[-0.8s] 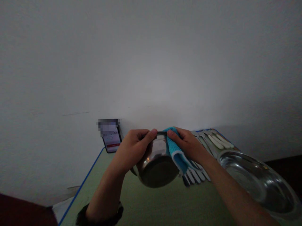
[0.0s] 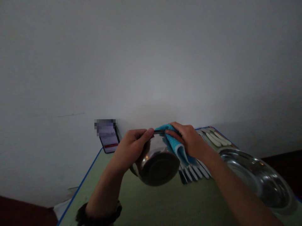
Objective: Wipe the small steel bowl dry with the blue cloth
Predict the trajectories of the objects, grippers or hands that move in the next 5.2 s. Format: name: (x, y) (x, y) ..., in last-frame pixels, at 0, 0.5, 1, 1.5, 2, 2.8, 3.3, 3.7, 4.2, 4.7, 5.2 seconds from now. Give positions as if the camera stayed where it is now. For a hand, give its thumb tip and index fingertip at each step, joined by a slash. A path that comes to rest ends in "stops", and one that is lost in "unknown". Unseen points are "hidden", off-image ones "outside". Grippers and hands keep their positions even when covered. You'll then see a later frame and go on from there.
small steel bowl: (157, 159) (158, 165) (156, 168) (161, 157) (160, 160) (161, 162) (160, 160) (160, 161) (160, 161) (159, 161) (156, 166)
blue cloth: (177, 144) (180, 149) (185, 161) (187, 149) (185, 154) (183, 156) (182, 155) (182, 156) (182, 157) (183, 158) (180, 163)
left hand: (155, 130)/(151, 145) (157, 135)/(153, 149) (156, 135)/(151, 150) (155, 127)/(152, 143) (156, 129)/(152, 146) (162, 136)/(156, 149) (157, 133)/(152, 148) (159, 135)/(156, 149) (158, 135)/(155, 149) (158, 134)/(154, 150) (159, 133)/(156, 154)
right hand: (168, 131)/(168, 136) (166, 134)/(170, 140) (168, 139)/(169, 146) (172, 129)/(177, 137) (170, 132)/(177, 139) (169, 137)/(177, 142) (169, 136)/(176, 142) (168, 137)/(176, 143) (169, 137)/(178, 143) (169, 140)/(177, 145) (165, 142)/(173, 146)

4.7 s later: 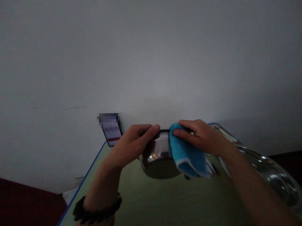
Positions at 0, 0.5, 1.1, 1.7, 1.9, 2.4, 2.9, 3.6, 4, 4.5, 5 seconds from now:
left hand: (161, 128)/(157, 144) (162, 127)/(158, 148) (157, 121)/(158, 149) (147, 120)/(152, 145) (153, 123)/(156, 149) (154, 120)/(155, 145) (158, 127)/(154, 141) (162, 127)/(160, 144) (161, 127)/(158, 143) (159, 124)/(156, 142) (157, 120)/(154, 143)
right hand: (173, 134)/(180, 139) (168, 136)/(176, 141) (170, 136)/(177, 141) (170, 136)/(177, 140) (170, 138)/(174, 141) (169, 136)/(177, 141) (169, 131)/(176, 137) (169, 136)/(177, 140) stops

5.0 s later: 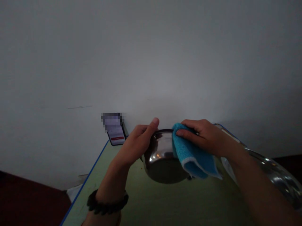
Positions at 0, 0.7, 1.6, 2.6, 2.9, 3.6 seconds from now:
small steel bowl: (165, 157) (164, 158) (160, 160) (166, 146) (169, 134) (166, 138)
blue cloth: (193, 154) (191, 156) (187, 160) (196, 146) (200, 136) (182, 128)
left hand: (161, 121)/(157, 143) (153, 120)/(161, 144) (167, 126)/(158, 150) (150, 113)/(151, 132) unknown
right hand: (176, 134)/(183, 140) (172, 137)/(177, 140) (170, 141)/(174, 142) (185, 121)/(191, 132) (191, 110)/(193, 123) (181, 119)/(174, 111)

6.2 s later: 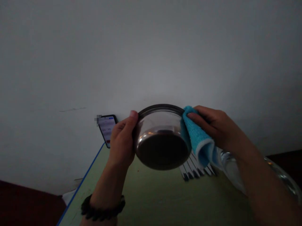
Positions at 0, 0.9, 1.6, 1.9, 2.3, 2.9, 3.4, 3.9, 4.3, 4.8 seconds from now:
small steel bowl: (162, 137) (156, 164) (166, 147) (164, 159) (164, 150) (163, 165) (164, 170) (165, 169) (157, 172) (167, 157)
blue cloth: (199, 139) (187, 158) (190, 143) (187, 153) (193, 147) (190, 157) (193, 164) (193, 165) (183, 164) (197, 153)
left hand: (138, 113)/(140, 131) (163, 135)/(155, 149) (155, 121)/(154, 135) (166, 129)/(158, 145) (152, 120)/(151, 137) (165, 132)/(160, 147) (161, 142)/(159, 153) (166, 142)/(159, 154) (165, 141)/(163, 150) (158, 127)/(155, 140)
right hand: (185, 116)/(191, 125) (174, 141)/(174, 142) (177, 120)/(182, 129) (172, 134)/(173, 137) (180, 127)/(183, 132) (174, 139)/(172, 139) (174, 142)/(175, 143) (176, 144)/(175, 145) (169, 143)/(170, 142) (179, 131)/(181, 135)

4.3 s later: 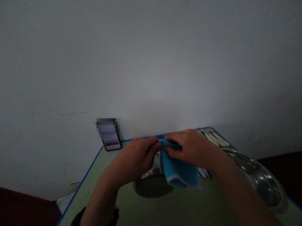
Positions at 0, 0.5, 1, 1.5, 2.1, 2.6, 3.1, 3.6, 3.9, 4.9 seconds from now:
small steel bowl: (154, 175) (164, 161) (160, 162) (160, 166) (160, 163) (161, 166) (165, 168) (162, 162) (160, 167) (165, 160)
blue cloth: (178, 166) (191, 157) (187, 161) (186, 161) (186, 160) (184, 161) (189, 162) (191, 158) (185, 162) (191, 156)
left hand: (162, 145)/(160, 153) (156, 132)/(153, 144) (160, 136)/(154, 147) (162, 137)/(156, 149) (163, 136)/(156, 149) (163, 136)/(156, 148) (163, 138)/(159, 151) (155, 133)/(152, 147) (160, 137)/(154, 150) (157, 133)/(154, 147)
right hand: (166, 148)/(167, 146) (175, 136)/(177, 139) (173, 141)/(175, 143) (170, 141)/(171, 143) (173, 142)/(173, 142) (169, 141)/(171, 143) (172, 141)/(175, 143) (177, 140)/(176, 140) (170, 141)/(169, 142) (177, 136)/(178, 140)

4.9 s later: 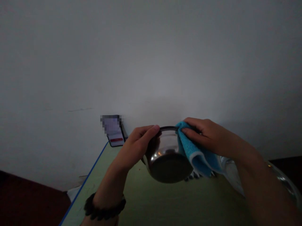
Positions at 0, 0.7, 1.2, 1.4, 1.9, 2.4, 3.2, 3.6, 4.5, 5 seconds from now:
small steel bowl: (168, 155) (163, 157) (159, 162) (160, 158) (161, 160) (161, 161) (158, 166) stops
blue cloth: (196, 152) (195, 156) (183, 153) (187, 153) (187, 156) (191, 155) (187, 163) (187, 160) stops
left hand: (161, 127)/(158, 142) (159, 127)/(153, 143) (165, 134)/(158, 150) (162, 130)/(154, 146) (163, 132)/(156, 148) (164, 132)/(156, 148) (166, 135)/(159, 151) (168, 136)/(163, 152) (167, 137)/(161, 152) (166, 134)/(158, 151)
right hand: (181, 131)/(182, 136) (184, 137)/(180, 138) (172, 139)/(170, 136) (177, 137)/(173, 136) (175, 138)/(172, 137) (177, 140)/(174, 139) (171, 142)/(170, 143) (170, 142)/(168, 140) (172, 143)/(168, 138) (174, 143)/(167, 137)

